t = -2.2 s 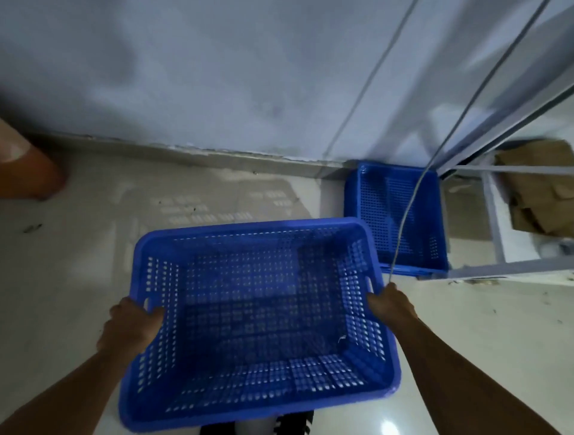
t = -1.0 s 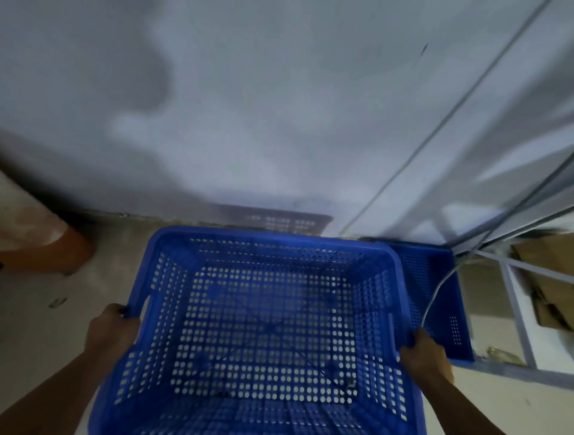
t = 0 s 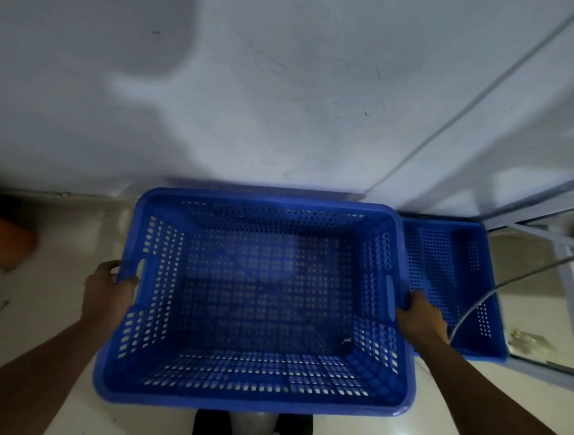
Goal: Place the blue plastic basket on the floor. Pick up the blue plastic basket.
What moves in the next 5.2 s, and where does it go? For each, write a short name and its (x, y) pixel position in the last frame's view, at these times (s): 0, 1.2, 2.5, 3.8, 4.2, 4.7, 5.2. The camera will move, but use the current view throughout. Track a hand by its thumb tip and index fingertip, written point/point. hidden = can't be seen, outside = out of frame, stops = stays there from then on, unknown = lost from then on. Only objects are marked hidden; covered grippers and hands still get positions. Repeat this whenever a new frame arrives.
blue plastic basket: (260, 300) (293, 244) stops

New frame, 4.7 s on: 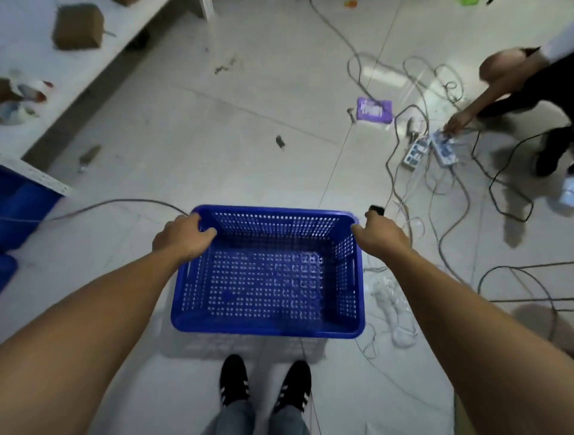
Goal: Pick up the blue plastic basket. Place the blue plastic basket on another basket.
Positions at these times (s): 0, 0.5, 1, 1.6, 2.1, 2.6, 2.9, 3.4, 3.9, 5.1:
blue plastic basket: (269, 274) (271, 270) (271, 272) (246, 244) (149, 85) hidden hidden hidden hidden hidden
left hand: (215, 228)/(202, 222) (205, 264)/(186, 259) (195, 270)/(179, 267) (137, 241)/(123, 240) outside unknown
right hand: (355, 223)/(368, 217) (341, 270)/(358, 269) (352, 279)/(358, 271) (349, 227)/(355, 219) (451, 8)/(455, 4) unknown

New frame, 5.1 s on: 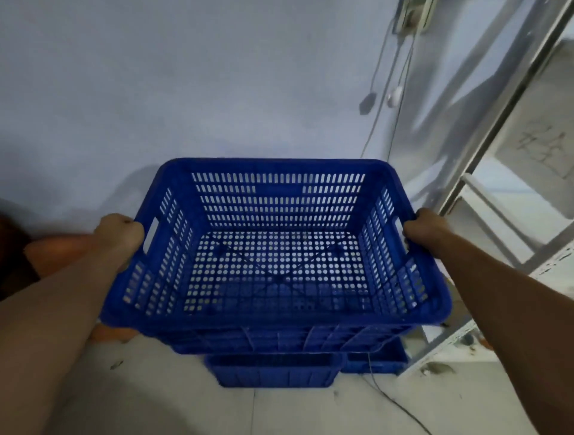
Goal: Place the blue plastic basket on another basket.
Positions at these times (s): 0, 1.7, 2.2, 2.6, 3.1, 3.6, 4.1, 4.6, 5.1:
blue plastic basket: (276, 256) (272, 298) (271, 298) (273, 296) (274, 298) (274, 298) (274, 298) (271, 292) (270, 292)
right hand: (398, 230)/(406, 228) (344, 288)/(350, 281) (344, 292)/(349, 284) (345, 293)/(356, 280) (328, 275)/(336, 266) (299, 255)/(305, 245) (278, 322)/(284, 320) (283, 323)/(284, 315) (284, 322)/(286, 326)

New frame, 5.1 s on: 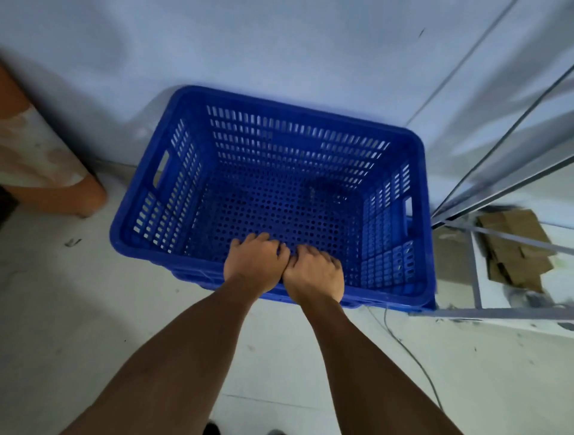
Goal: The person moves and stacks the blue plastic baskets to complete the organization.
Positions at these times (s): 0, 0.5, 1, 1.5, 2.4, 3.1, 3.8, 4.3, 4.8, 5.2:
blue plastic basket: (280, 199) (281, 201) (282, 202) (284, 203) (271, 177) stops
left hand: (280, 252)/(276, 246) (279, 250)/(269, 257) (281, 246)/(268, 248) (275, 251)/(264, 255) (270, 206)/(262, 195) unknown
right hand: (296, 255)/(298, 258) (296, 256)/(299, 263) (294, 252)/(302, 252) (290, 251)/(296, 258) (293, 220)/(297, 221) unknown

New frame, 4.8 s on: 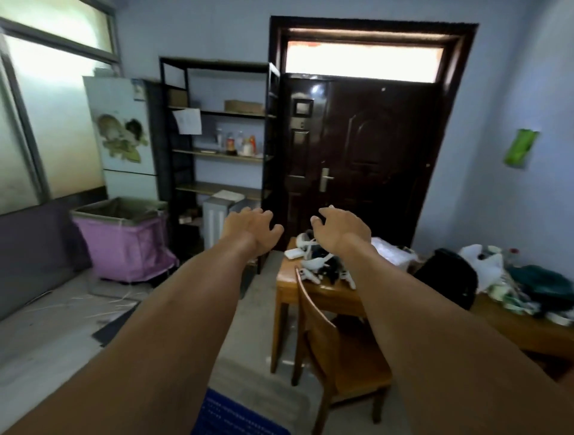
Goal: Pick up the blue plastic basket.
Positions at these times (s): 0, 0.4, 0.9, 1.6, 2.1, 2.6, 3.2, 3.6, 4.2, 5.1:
blue plastic basket: (233, 420) (233, 420) (233, 420) (233, 420) (233, 420) outside outside (211, 404) (220, 338) outside
left hand: (279, 224)/(266, 223) (222, 226)/(214, 227) (231, 226)/(227, 226) (211, 325)/(210, 322) (176, 409)/(169, 410) (161, 432)/(152, 423) (152, 425)/(149, 416) (173, 374)/(169, 369) (195, 269)/(191, 268) (458, 339)/(448, 339)
right hand: (316, 213)/(320, 209) (254, 217)/(260, 221) (258, 221)/(266, 221) (254, 330)/(262, 334) outside outside outside outside (366, 407)/(377, 419) unknown

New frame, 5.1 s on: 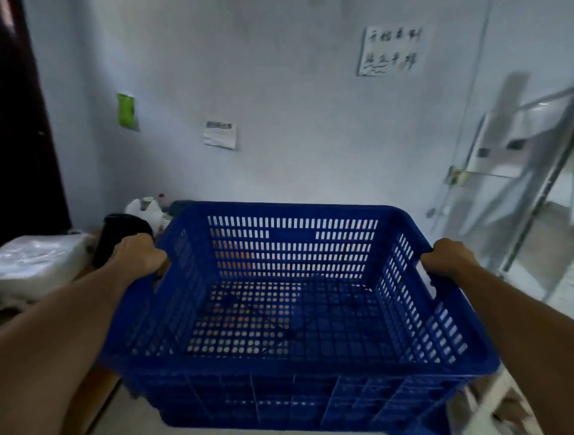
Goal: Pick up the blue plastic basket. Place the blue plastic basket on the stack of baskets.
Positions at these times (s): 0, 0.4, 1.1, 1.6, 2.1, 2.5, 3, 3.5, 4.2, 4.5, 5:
blue plastic basket: (296, 314) (349, 273) (381, 255) (367, 267) (362, 266) (355, 275) (360, 267) stops
left hand: (157, 257)/(152, 261) (262, 232)/(258, 232) (320, 227)/(317, 228) (318, 247)/(316, 245) (312, 248)/(310, 247) unknown
right hand: (428, 262)/(430, 265) (461, 259)/(466, 261) (455, 254)/(459, 258) (427, 276)/(431, 279) (419, 272)/(422, 276) stops

